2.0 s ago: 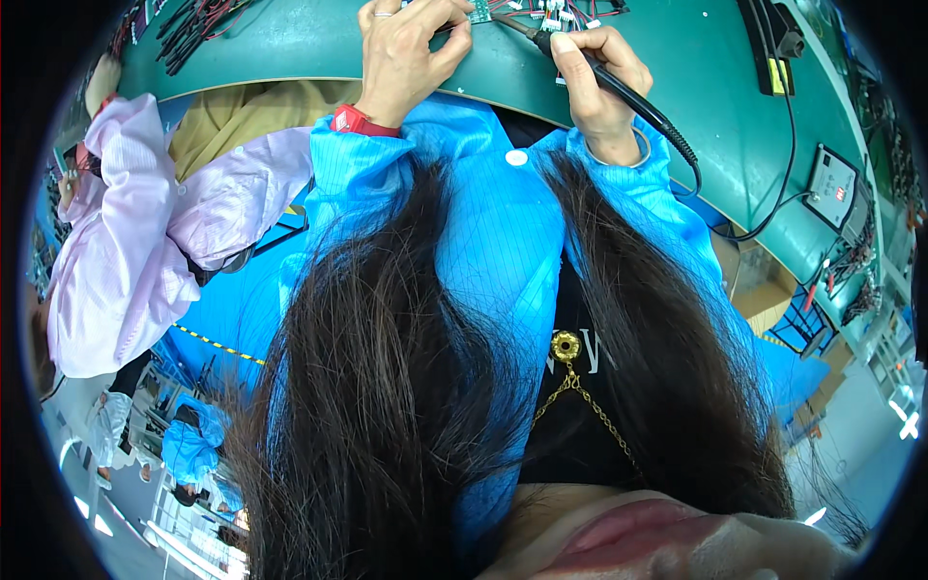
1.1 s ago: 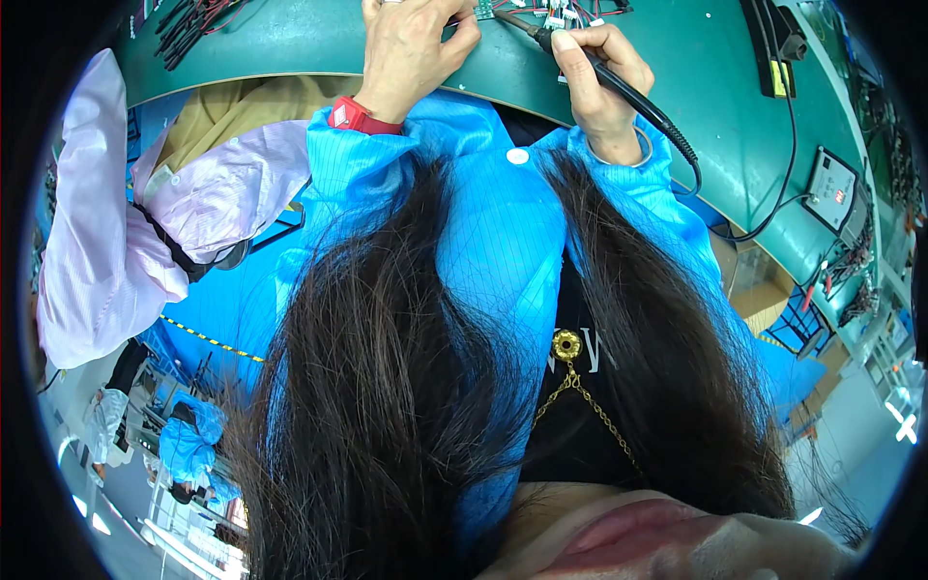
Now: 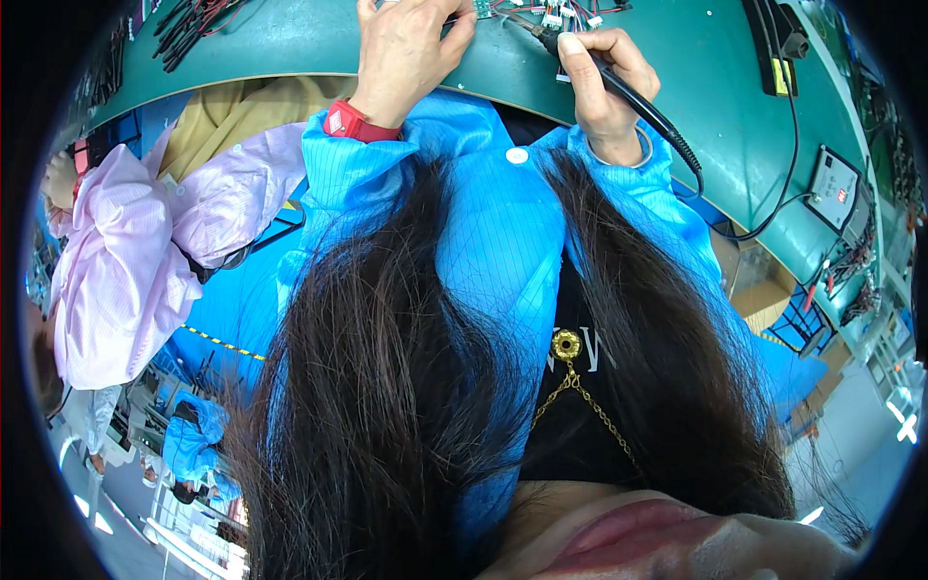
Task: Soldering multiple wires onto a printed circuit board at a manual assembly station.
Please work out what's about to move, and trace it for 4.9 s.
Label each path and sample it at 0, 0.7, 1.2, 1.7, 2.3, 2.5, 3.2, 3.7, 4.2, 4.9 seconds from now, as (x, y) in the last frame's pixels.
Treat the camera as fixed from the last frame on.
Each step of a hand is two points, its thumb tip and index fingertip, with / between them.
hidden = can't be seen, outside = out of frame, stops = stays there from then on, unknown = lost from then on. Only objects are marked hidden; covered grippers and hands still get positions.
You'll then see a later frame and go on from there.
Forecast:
black soldering iron: (606, 78) (600, 75) (605, 78) (602, 76) (601, 78) (600, 78) (604, 87) (598, 83) (801, 136) (790, 38)
left hand: (472, 14)/(463, 11) (468, 14)/(458, 15) (469, 18)/(458, 16) (468, 17)/(457, 17) (475, 14)/(465, 18) (479, 14)/(467, 18) (467, 24)/(457, 24) (460, 25)/(452, 25) (343, 22)/(336, 19) (419, 61)/(443, 42)
right hand: (564, 40)/(570, 45) (557, 38)/(562, 42) (559, 41)/(564, 44) (556, 41)/(561, 45) (555, 42)/(560, 45) (553, 43)/(558, 46) (559, 48)/(563, 52) (553, 45)/(558, 49) (798, 107)/(797, 110) (822, 103)/(811, 77)

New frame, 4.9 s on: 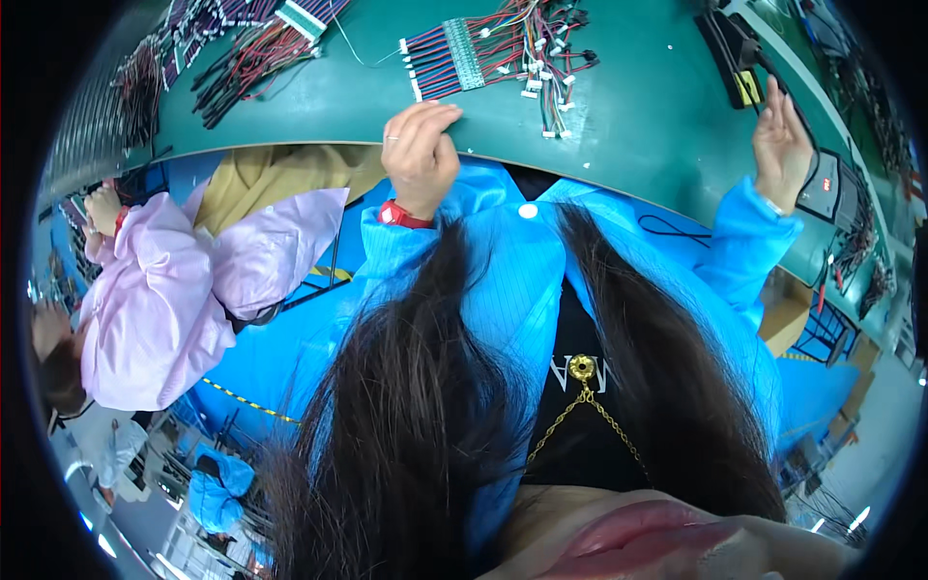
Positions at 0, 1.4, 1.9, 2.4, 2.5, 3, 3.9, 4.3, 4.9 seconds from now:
green circuit board strip with wires: (463, 54) (471, 58) (527, 51) (533, 75) (532, 76) (534, 76) (540, 76) outside hidden
left hand: (438, 127)/(456, 110) (457, 130)/(470, 120) (469, 42)/(499, 48) (490, 57)/(508, 66) (491, 57)/(509, 64) (493, 57)/(512, 69) (491, 49)/(507, 56) (351, 336)/(318, 289) unknown
right hand: (789, 104)/(776, 82) (498, 53)/(502, 25) (570, 49)/(571, 72) (570, 94)/(558, 89) (570, 96)/(557, 88) (568, 98)/(557, 92) (554, 97)/(551, 108) outside unknown

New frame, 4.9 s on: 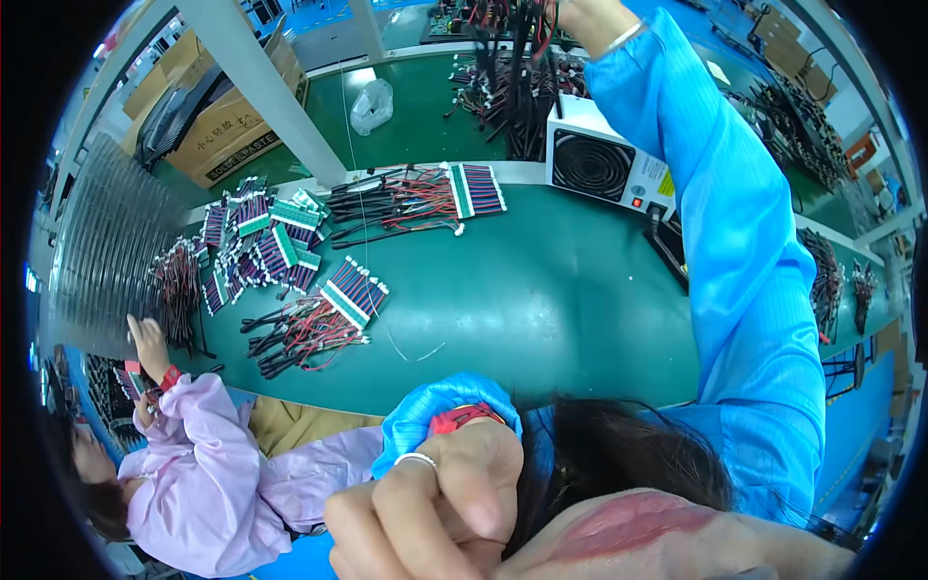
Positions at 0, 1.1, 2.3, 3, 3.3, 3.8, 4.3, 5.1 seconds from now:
green circuit board strip with wires: (460, 190) (471, 190) (692, 382) (508, 365) (524, 379) (661, 445) (574, 399) (621, 334)
left hand: outside (541, 496)/(501, 500) (570, 220)/(589, 214) (473, 343)/(484, 330) (485, 341)/(485, 321) (593, 311)/(601, 269) (487, 380)/(489, 320) (588, 303)/(594, 269)
right hand: outside (485, 178)/(481, 143) (764, 352)/(758, 327) (525, 399)/(514, 373) (537, 374)/(529, 335) (592, 375)/(571, 326) (521, 333)/(495, 294) (584, 294)/(580, 277)

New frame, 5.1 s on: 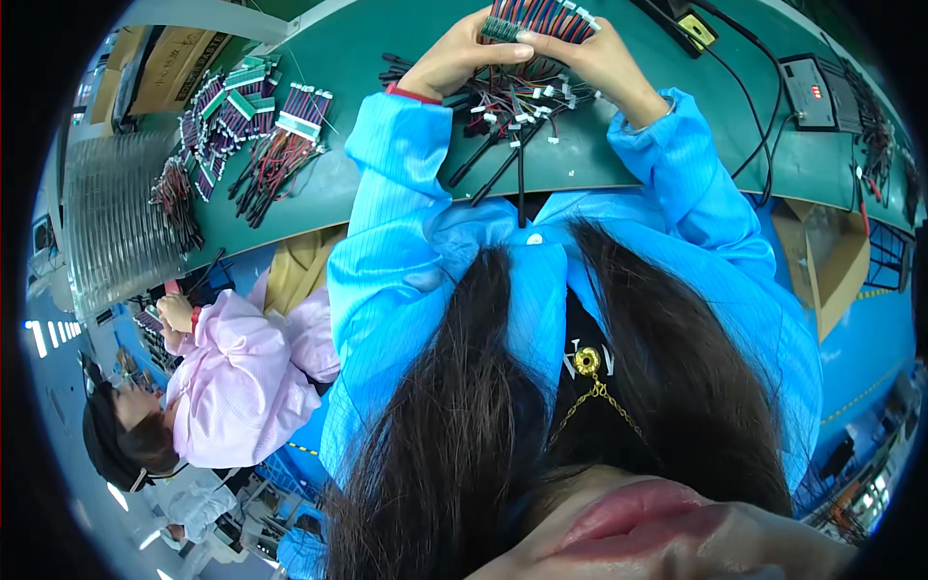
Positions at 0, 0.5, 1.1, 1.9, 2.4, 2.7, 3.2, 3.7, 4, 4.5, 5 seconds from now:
green circuit board strip with wires: (531, 39) (546, 43) (581, 58) (546, 66) (545, 66) (544, 58) (545, 52) (546, 58) (546, 58) (547, 50) (552, 60)
left hand: (527, 45)/(536, 16) (534, 67)/(538, 60) (601, 105)/(586, 77) (550, 107)/(535, 79) (516, 125)/(510, 118) (506, 124)/(528, 113) (544, 146)/(534, 111) (568, 109)/(536, 36) (569, 108)/(542, 40) (570, 104)/(531, 33) (565, 99)/(530, 43)
right hand: (526, 40)/(523, 28) (548, 32)/(549, 18) (565, 42)/(622, 31) (549, 73)/(547, 43) (549, 72)/(548, 43) (549, 66)/(547, 37) (552, 64)/(546, 33) (552, 64)/(548, 34) (556, 67)/(549, 37) (555, 47)/(548, 24) (546, 35)/(560, 37)

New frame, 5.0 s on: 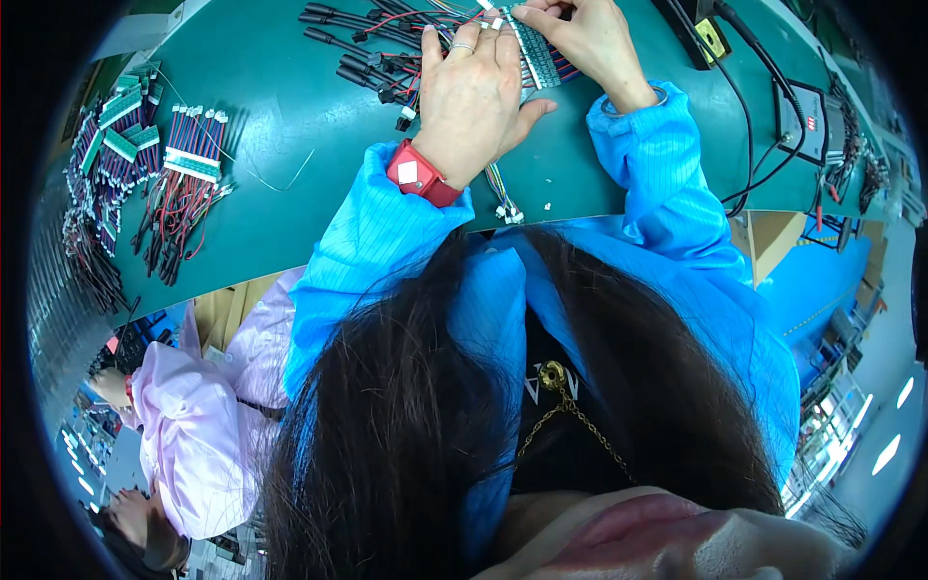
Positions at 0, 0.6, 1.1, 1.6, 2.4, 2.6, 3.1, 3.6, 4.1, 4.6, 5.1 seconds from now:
thin silver solder wire: (261, 180) (261, 180) (261, 180) (261, 180) (261, 180) (233, 170) (342, 135) (304, 61) (350, 85) (379, 11) (409, 12)
left hand: (541, 97)/(506, 23) (540, 95)/(507, 23) (549, 91)/(515, 19) (540, 94)/(503, 25) (544, 127)/(541, 96) (312, 172)/(297, 157) (425, 177)/(427, 178) (434, 34)/(438, 30) (488, 73)/(484, 67) (470, 19)/(477, 6) (471, 24)/(468, 19)
right hand: (526, 10)/(541, 13) (525, 6)/(541, 11) (552, 11)/(564, 19) (546, 38)/(558, 48) (566, 52)/(579, 50) (574, 48)/(590, 49) (464, 188)/(451, 169) (551, 39)/(550, 22) (536, 65)/(534, 46) (470, 83)/(477, 38) (716, 42)/(714, 35)

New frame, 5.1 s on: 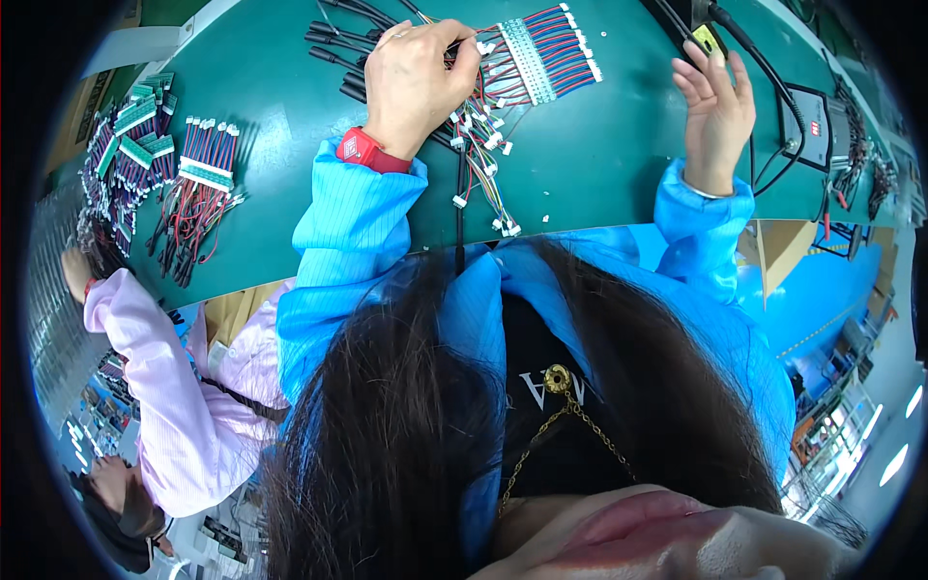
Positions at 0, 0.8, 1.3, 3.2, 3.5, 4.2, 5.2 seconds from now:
black soldering iron: (709, 9) (794, 98) (630, 71) (607, 67) (606, 69) (602, 71) hidden
thin silver solder wire: (413, 32) (368, 36) (341, 40) (484, 33) (487, 33) stops
right hand: (716, 55)/(716, 47) (789, 80)/(791, 76) (625, 56)/(612, 46) (588, 58)/(583, 45) stops

